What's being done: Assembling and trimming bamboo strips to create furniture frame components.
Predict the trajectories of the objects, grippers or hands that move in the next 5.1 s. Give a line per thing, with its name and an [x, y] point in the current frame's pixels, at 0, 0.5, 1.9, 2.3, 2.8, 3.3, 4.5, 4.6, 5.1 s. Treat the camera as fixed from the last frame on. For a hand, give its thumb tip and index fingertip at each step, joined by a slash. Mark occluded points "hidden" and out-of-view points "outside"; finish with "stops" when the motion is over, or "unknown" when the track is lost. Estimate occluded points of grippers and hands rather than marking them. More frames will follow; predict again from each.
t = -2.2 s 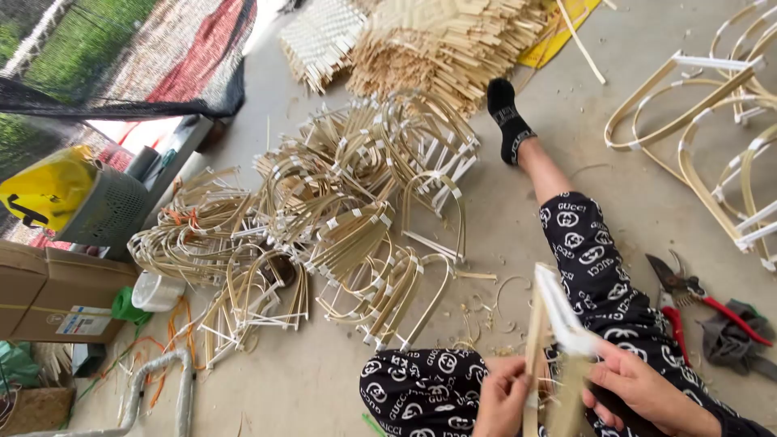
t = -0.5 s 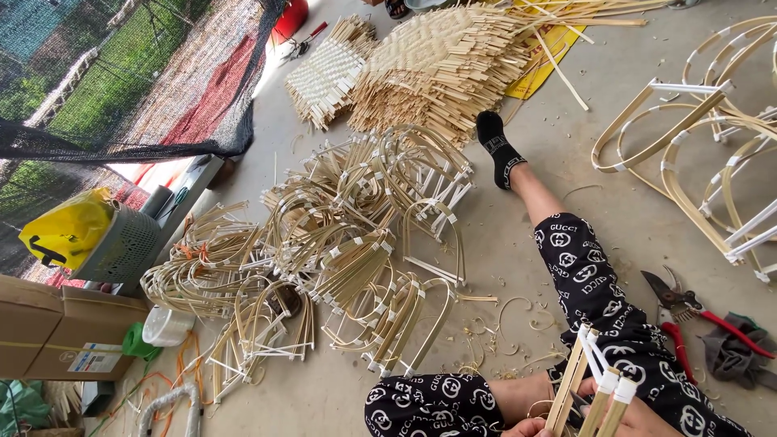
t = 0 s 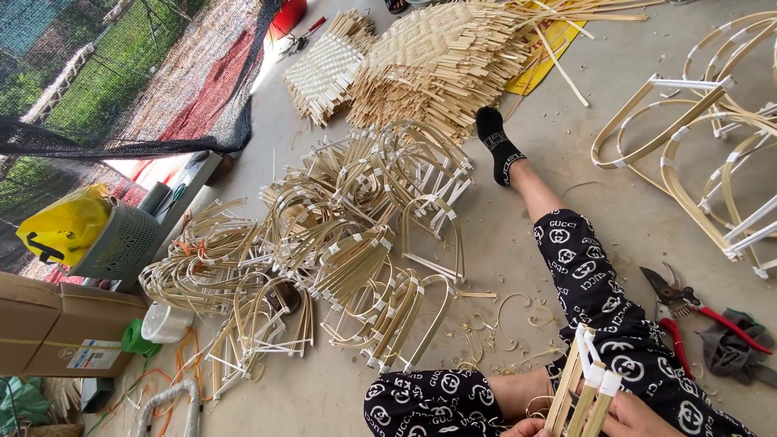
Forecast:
U-shaped bamboo frame with white crossbars: [583, 388] [586, 393] [578, 399] [577, 397] [573, 404] [577, 407] outside outside [603, 428]
right hand: [588, 410]/[570, 382] [592, 412]/[575, 383] [589, 417]/[574, 402] [590, 404]/[581, 395] [583, 409]/[573, 393] [591, 414]/[585, 416] [601, 424]/[589, 414] [603, 420]/[590, 413] outside/[559, 434]

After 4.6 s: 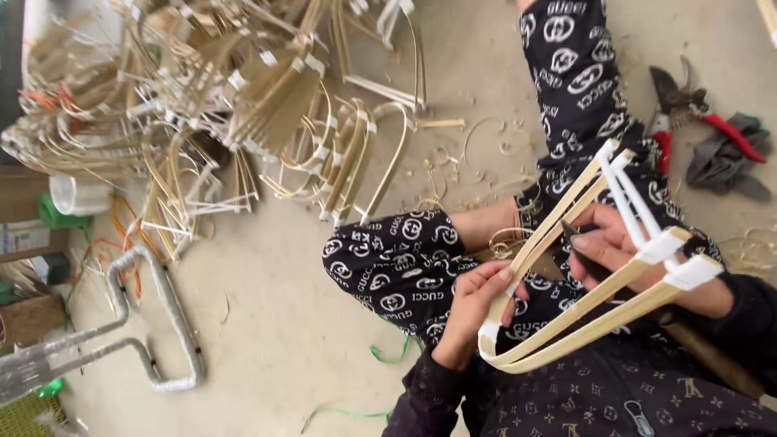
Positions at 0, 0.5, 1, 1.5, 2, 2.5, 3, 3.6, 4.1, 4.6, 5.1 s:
U-shaped bamboo frame with white crossbars: [589, 273] [579, 250] [568, 304] [576, 276] [589, 316] [559, 288] [559, 302] [595, 331] [570, 346] [555, 304] [550, 303]
wooden-handled knife: [662, 318] [601, 337] [663, 305] [572, 331] [577, 335] [562, 339] [639, 329] [575, 332] [621, 340] [579, 345] [570, 345]
left hand: [507, 274]/[521, 266] [511, 272]/[528, 266] [490, 310]/[507, 307] [497, 283]/[512, 280] [496, 303]/[509, 298] [494, 295]/[510, 293] [499, 309]/[512, 301] [505, 309]/[521, 303] [487, 331]/[504, 325] [492, 331]/[512, 325] [486, 330]/[506, 320]
right hand: [579, 242]/[565, 234] [544, 291]/[529, 258] [599, 235]/[581, 220] [527, 305]/[510, 270] [530, 298]/[512, 287] [526, 309]/[511, 285] [558, 271]/[555, 265] [537, 310]/[522, 295] [573, 288]/[566, 278] [546, 324]/[531, 308] [539, 318]/[524, 301]

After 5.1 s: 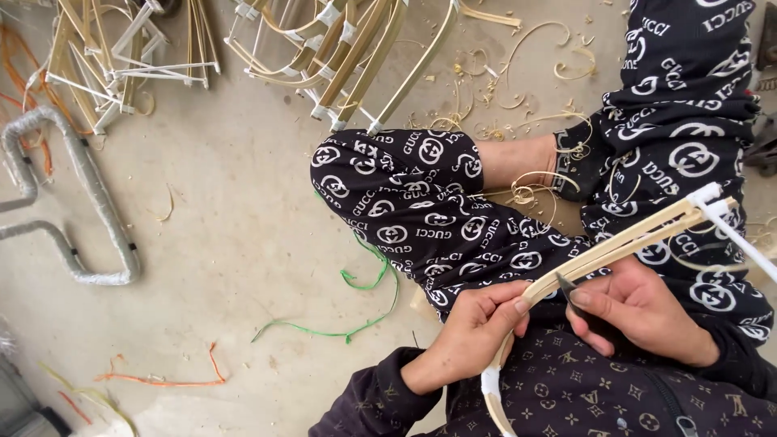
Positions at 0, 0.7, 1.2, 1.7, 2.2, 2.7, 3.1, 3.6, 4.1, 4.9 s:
U-shaped bamboo frame with white crossbars: [613, 285] [642, 261] [592, 296] [608, 287] [595, 289] [592, 311] [612, 300] [588, 319] [566, 344] [594, 351]
wooden-handled knife: [613, 330] [621, 333] [677, 320] [613, 336] [636, 321] [648, 315] [629, 340] [608, 341] [616, 341] [653, 297]
left hand: [523, 301]/[544, 291] [552, 282]/[577, 276] [506, 324]/[521, 327] [519, 319]/[541, 305] [530, 316]/[550, 295] [526, 329]/[548, 310] [546, 324]/[567, 301] [517, 347]/[539, 326] [494, 364]/[513, 355] [517, 328]/[536, 308]
right hand: [582, 295]/[564, 270] [588, 299]/[574, 252] [644, 260]/[637, 268] [589, 304]/[565, 284] [606, 289]/[588, 283] [622, 283]/[609, 274] [603, 302]/[580, 280] [584, 315]/[584, 334] [592, 304]/[573, 299] [606, 307]/[606, 247]

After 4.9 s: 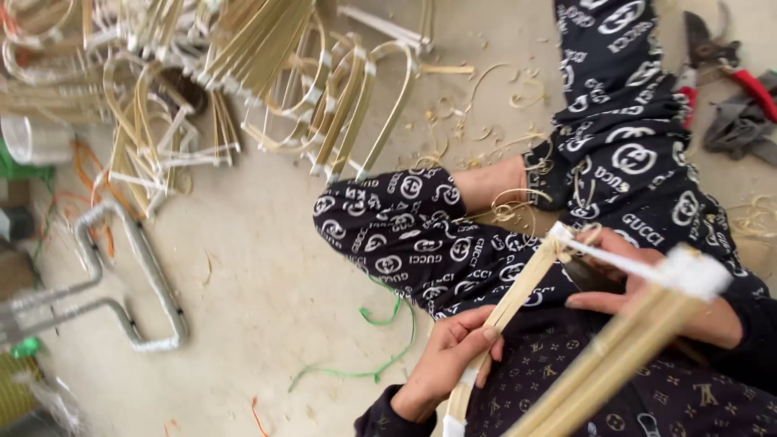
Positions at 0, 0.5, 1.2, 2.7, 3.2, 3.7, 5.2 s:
U-shaped bamboo frame with white crossbars: [571, 346] [551, 246] [467, 177] [700, 50] hidden hidden hidden
U-shaped bamboo frame with white crossbars: [388, 18] [388, 18] [388, 18] [388, 18] [388, 18] outside [667, 105]
wooden-handled knife: [619, 289] [679, 236] [775, 151] [771, 199] stops
left hand: [494, 332]/[512, 313] [524, 263]/[539, 244] [537, 209]/[555, 186] [490, 184]/[480, 142] [455, 9]/outside [524, 79]/[509, 37] [637, 235]/[663, 205]
right hand: [578, 304]/[568, 249] [578, 210]/[574, 164] [736, 92]/outside [766, 86]/[754, 70] outside/[757, 68] [584, 170]/[555, 164] [648, 138]/[635, 105]

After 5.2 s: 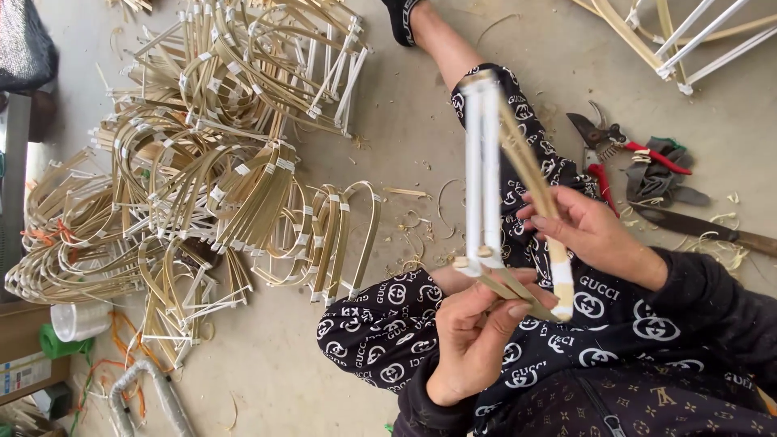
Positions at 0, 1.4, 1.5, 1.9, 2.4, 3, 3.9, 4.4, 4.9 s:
U-shaped bamboo frame with white crossbars: [510, 212] [542, 219] [535, 214] [544, 213] [516, 217] [584, 254] [525, 247] [540, 260] [530, 263]
wooden-handled knife: [710, 229] [710, 229] [710, 229] [710, 229] [712, 223] [636, 330] [636, 347] [640, 343] [641, 291]
left hand: [521, 302]/[532, 276] [535, 260]/[549, 251] [545, 265]/[551, 260] [516, 258]/[523, 245] [509, 279]/[519, 276] [514, 292]/[529, 281] [490, 295]/[502, 277] [497, 305]/[511, 297] [495, 316]/[506, 297]
right hand: [539, 221]/[525, 199] [546, 231]/[535, 218] [544, 233]/[533, 221] [658, 165]/[660, 154] [682, 226]/[685, 211] [546, 290]/[519, 270] [545, 294]/[514, 264] [550, 284]/[532, 282] [562, 232]/[541, 220]

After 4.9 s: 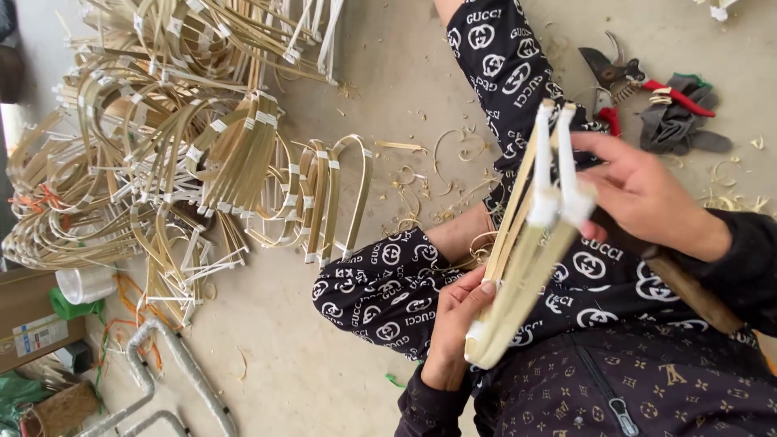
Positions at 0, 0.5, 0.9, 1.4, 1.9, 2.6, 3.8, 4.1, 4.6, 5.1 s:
U-shaped bamboo frame with white crossbars: [532, 231] [453, 148] [526, 156] [528, 194] [517, 262] [483, 323] [527, 334] [523, 342] [508, 334] [548, 330]
wooden-handled knife: [656, 257] [636, 281] [647, 272] [717, 151] [711, 203] stops
red-handled pruning shears: [625, 87] [625, 87] [625, 87] [625, 87] [625, 87] [642, 100] [561, 235] [561, 252] [572, 207] [549, 193]
left hand: [492, 284]/[505, 264] [453, 277]/[455, 243] [473, 305]/[474, 276] [446, 287]/[448, 251] [448, 199]/[444, 173] [473, 232]/[487, 210] [499, 253]/[509, 231] [511, 265]/[526, 248] [463, 246]/[472, 226] [513, 371]/[547, 332]
right hand: [570, 193]/[546, 179] [555, 221]/[528, 185] [565, 215]/[535, 183] [681, 178]/[678, 157] [589, 332]/[548, 296] [633, 122]/[665, 59] [592, 260]/[546, 200] [591, 266]/[525, 214] [556, 222]/[550, 191] [539, 231]/[514, 205]

